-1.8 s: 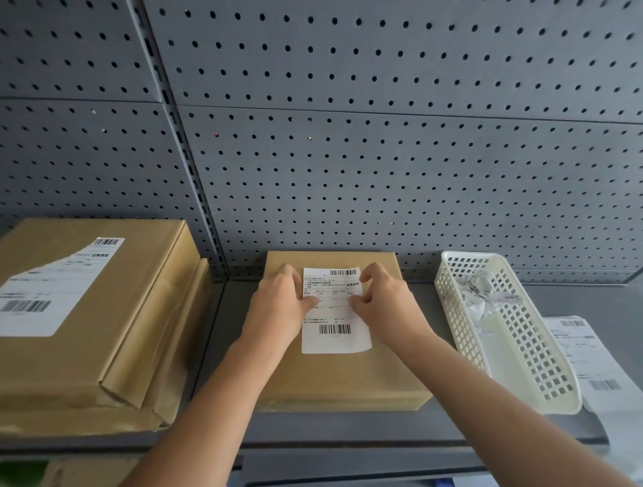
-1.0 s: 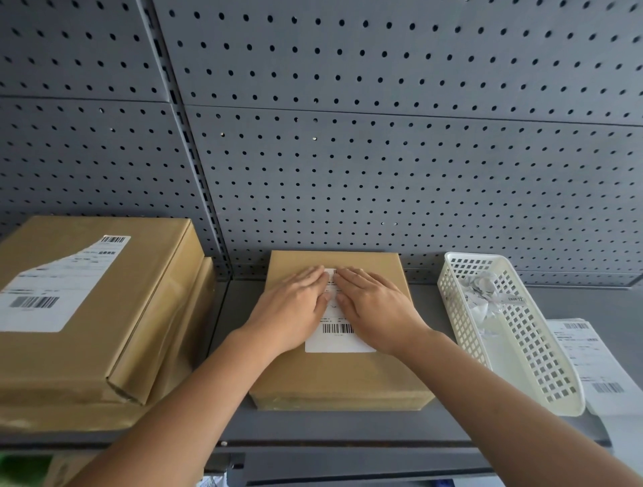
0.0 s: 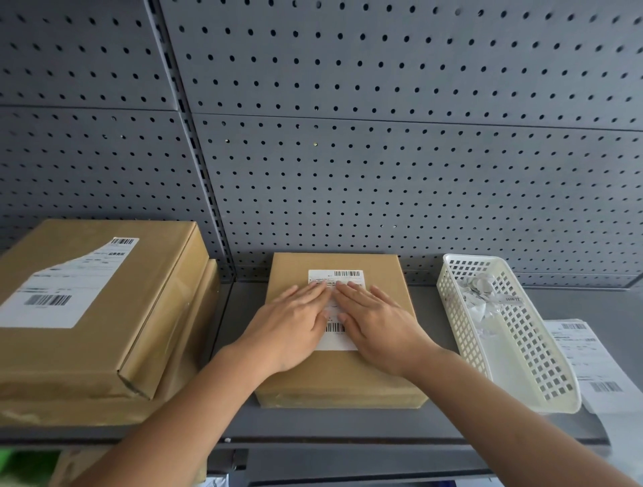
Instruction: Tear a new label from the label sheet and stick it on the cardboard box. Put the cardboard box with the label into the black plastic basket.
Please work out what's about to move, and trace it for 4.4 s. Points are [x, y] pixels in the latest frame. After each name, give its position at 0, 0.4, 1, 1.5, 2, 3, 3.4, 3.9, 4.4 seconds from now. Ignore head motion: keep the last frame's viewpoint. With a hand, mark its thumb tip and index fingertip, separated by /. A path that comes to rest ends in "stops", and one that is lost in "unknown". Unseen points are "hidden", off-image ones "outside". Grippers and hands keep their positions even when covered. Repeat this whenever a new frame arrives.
square cardboard box: [341, 325] [341, 325] [341, 325] [341, 325] [341, 325] [341, 325] [341, 325] [341, 327] [359, 295]
white rectangular shipping label: [338, 308] [338, 308] [338, 308] [338, 308] [338, 308] [338, 308] [338, 308] [340, 309] [364, 281]
left hand: [328, 305]/[331, 275] [324, 309]/[326, 277] [319, 321]/[325, 287] [329, 332]/[333, 297] [316, 331]/[318, 294] [317, 360]/[325, 317] [307, 356]/[312, 314] [291, 321]/[262, 300] [300, 292]/[293, 256]
right hand: [343, 314]/[334, 287] [353, 316]/[346, 293] [361, 330]/[352, 302] [353, 339]/[342, 313] [374, 339]/[362, 309] [368, 364]/[354, 335] [386, 363]/[373, 331] [399, 327]/[412, 303] [447, 318]/[463, 285]

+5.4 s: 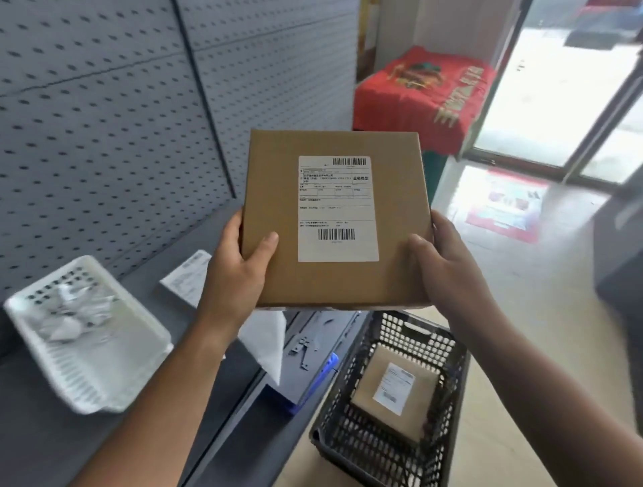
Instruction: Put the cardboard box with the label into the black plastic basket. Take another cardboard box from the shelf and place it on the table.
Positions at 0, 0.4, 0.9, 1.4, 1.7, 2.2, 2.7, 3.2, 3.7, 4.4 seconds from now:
square cardboard box: [337, 218] [421, 261] [417, 329] [409, 364] [406, 367] [405, 371] [405, 371] [405, 371] hidden hidden
white rectangular shipping label: [337, 208] [423, 256] [417, 326] [409, 362] [405, 364] [406, 365] [406, 365] [406, 365] hidden hidden
left hand: [280, 230]/[271, 206] [377, 268]/[369, 253] [389, 327]/[374, 314] [381, 362]/[374, 345] [380, 369]/[371, 351] [390, 338]/[381, 323] [387, 253]/[382, 245] [294, 157]/[287, 150] outside unknown
right hand: [422, 234]/[427, 205] [476, 288]/[480, 274] [448, 346]/[458, 343] [434, 384]/[444, 384] [432, 386]/[439, 381] [436, 357]/[448, 355] [438, 269]/[443, 260] [365, 167]/[364, 154] [43, 127]/[40, 109] unknown

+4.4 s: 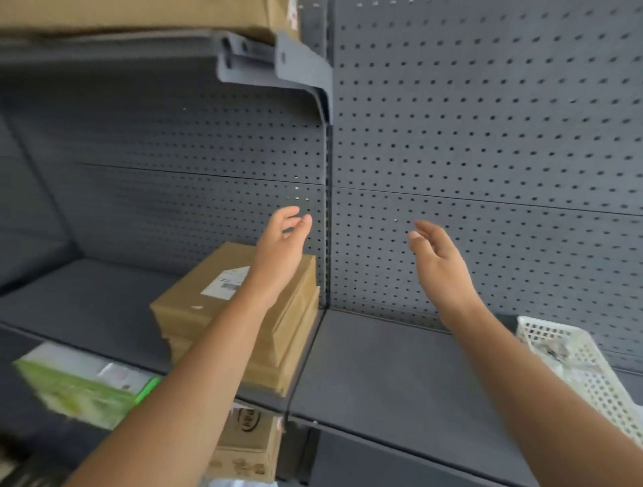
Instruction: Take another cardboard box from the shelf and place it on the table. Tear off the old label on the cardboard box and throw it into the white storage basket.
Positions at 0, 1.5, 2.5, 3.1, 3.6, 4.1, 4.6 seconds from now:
taped cardboard box: [233, 299] [290, 286] [420, 339] [406, 365] stops
torn white shipping label: [227, 283] [272, 265] [432, 325] [412, 351] stops
left hand: [299, 213]/[296, 206] [212, 263]/[210, 258] [368, 311]/[355, 314] [359, 339]/[341, 347] [361, 327]/[346, 322] [375, 310]/[350, 294] [378, 318]/[353, 303]
right hand: [412, 231]/[412, 218] [323, 276]/[328, 266] [485, 337]/[484, 327] [462, 360]/[462, 347] [463, 358]/[468, 343] [454, 336]/[454, 318] [429, 328]/[419, 314]

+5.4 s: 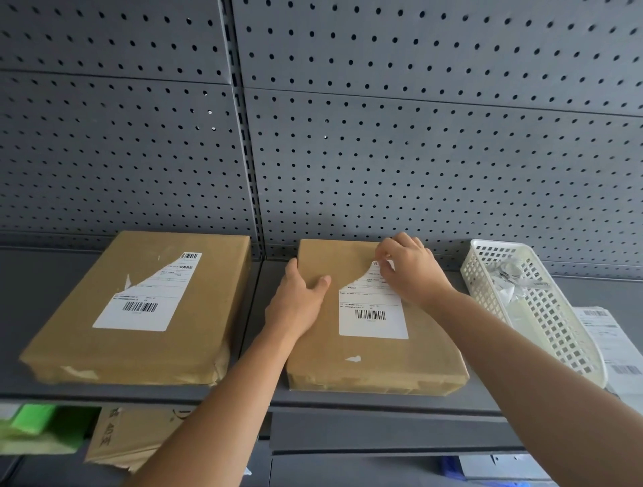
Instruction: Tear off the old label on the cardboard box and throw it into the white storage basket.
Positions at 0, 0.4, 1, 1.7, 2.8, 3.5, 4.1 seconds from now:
torn white shipping label: [373, 303] [372, 303] [372, 305] [373, 308] [373, 310] [373, 313] [377, 316]
right hand: [387, 262]/[378, 257] [386, 262]/[379, 261] [410, 276]/[388, 267] [406, 289]/[391, 286] [388, 285]/[378, 284] [392, 295]/[383, 296] [401, 308]/[392, 307]

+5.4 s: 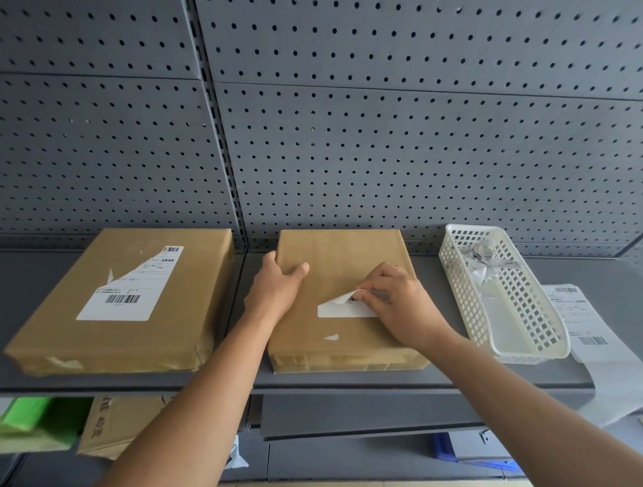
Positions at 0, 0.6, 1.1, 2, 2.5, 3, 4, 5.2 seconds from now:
torn white shipping label: [352, 302] [394, 263] [386, 245] [428, 243] [430, 254] [442, 266] [500, 246] [478, 249]
left hand: [307, 261]/[281, 253] [309, 261]/[278, 251] [304, 261]/[272, 241] [299, 261]/[275, 241] stops
right hand: [359, 293]/[354, 293] [420, 251]/[415, 259] [404, 235]/[407, 247] [436, 262]/[433, 225] [442, 250]/[435, 251] [455, 254]/[444, 262] [492, 243]/[493, 242] [522, 244]/[509, 242]

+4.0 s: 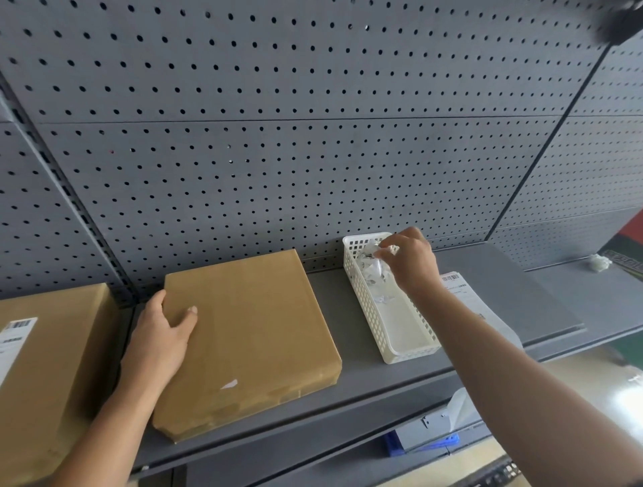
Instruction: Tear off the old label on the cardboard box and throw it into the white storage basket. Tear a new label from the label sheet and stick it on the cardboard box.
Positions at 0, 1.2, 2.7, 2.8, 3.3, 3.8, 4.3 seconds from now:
taped cardboard box: [247, 340] [249, 339] [260, 328] stops
torn white shipping label: [388, 251] [374, 255] stops
long white label sheet: [484, 316] [484, 316] [480, 328] [479, 328] [486, 326] [513, 334] [508, 331]
left hand: [193, 304]/[165, 290] [193, 303]/[164, 289] [475, 306]/[465, 279] [483, 313]/[475, 287] [503, 338]/[503, 315] [504, 345]/[485, 322] [510, 351]/[482, 320]
right hand: [379, 250]/[381, 248] [404, 247]/[395, 246] [515, 339]/[518, 332] [510, 338]/[516, 330] [524, 341]/[522, 343] [552, 340]/[546, 344] [545, 348]/[547, 338]

